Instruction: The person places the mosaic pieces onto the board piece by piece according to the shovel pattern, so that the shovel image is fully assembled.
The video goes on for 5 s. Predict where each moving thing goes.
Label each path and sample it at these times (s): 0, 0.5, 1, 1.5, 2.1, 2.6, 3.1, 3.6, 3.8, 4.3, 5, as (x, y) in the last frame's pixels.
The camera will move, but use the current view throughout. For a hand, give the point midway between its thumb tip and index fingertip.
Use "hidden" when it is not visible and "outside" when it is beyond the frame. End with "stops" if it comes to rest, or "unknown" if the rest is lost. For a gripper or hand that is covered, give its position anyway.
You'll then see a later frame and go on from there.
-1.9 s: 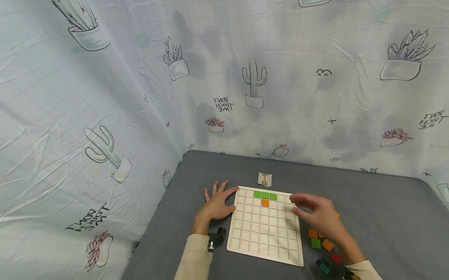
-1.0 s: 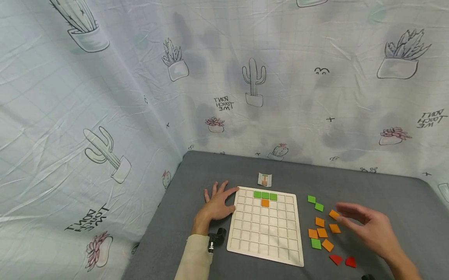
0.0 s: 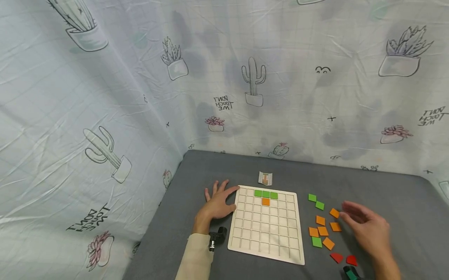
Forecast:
orange square mosaic tile: (335, 213) (334, 212) (335, 213) (334, 210) (310, 205) (287, 206) (273, 207) (266, 209) stops
right hand: (342, 210) (339, 213) (337, 214) (336, 211) (311, 207) (287, 207) (273, 209) (266, 210) (265, 210) (263, 210) (270, 210)

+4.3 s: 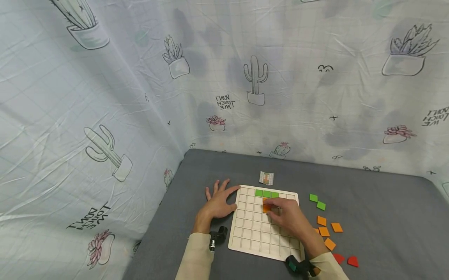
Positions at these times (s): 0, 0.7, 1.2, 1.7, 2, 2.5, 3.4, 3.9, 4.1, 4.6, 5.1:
right hand: (264, 210) (271, 210) (293, 213) (321, 217) (332, 220) (338, 225) (337, 230) (337, 229) (336, 228) (340, 227) (332, 224)

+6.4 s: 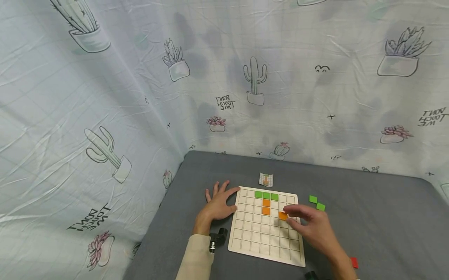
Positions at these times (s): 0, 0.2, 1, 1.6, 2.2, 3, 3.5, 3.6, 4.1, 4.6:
orange square mosaic tile: (283, 216) (278, 218) (268, 219) stops
right hand: (284, 217) (278, 218) (268, 220) (265, 220) (264, 219) (270, 221) (292, 227) (300, 228) (329, 241) (334, 245)

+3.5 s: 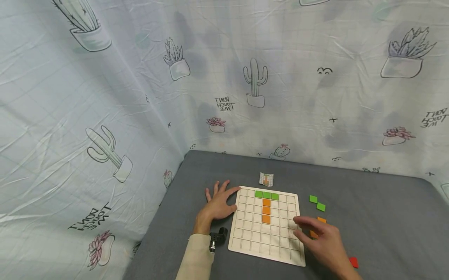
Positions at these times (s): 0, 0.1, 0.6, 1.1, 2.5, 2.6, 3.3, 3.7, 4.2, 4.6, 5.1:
orange square mosaic tile: (329, 246) (329, 246) (329, 246) (329, 246) (329, 245) (329, 245) (329, 241) (317, 234) (290, 225) (277, 223) (267, 227)
right hand: (293, 228) (300, 229) (329, 242) (334, 246) (330, 247) (329, 247) (331, 242) (317, 236) (292, 226) (277, 225) (266, 230)

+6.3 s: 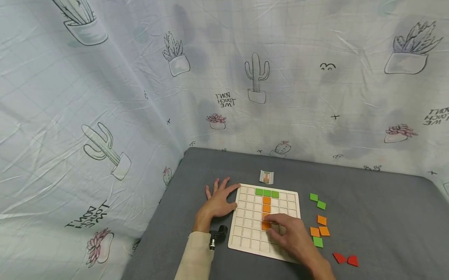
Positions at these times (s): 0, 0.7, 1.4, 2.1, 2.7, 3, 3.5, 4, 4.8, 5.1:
orange square mosaic tile: (324, 231) (324, 231) (324, 231) (324, 231) (324, 231) (324, 231) (323, 233) (323, 233) (319, 233) (309, 233)
right hand: (265, 227) (264, 227) (279, 228) (320, 232) (328, 235) (326, 234) (322, 233) (323, 233) (321, 235) (311, 235)

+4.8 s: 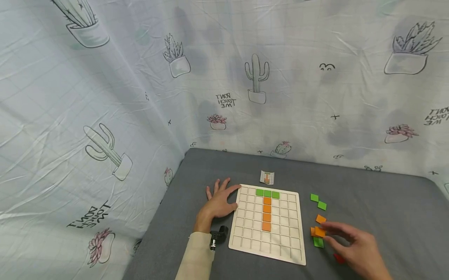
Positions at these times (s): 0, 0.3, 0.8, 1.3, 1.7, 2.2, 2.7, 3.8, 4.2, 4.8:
orange square mosaic tile: (320, 232) (310, 232) (294, 228) (281, 226) (276, 228) stops
right hand: (322, 234) (312, 234) (294, 229) (282, 227) (277, 230) (276, 230) (277, 228) (320, 230) (335, 230) (328, 221)

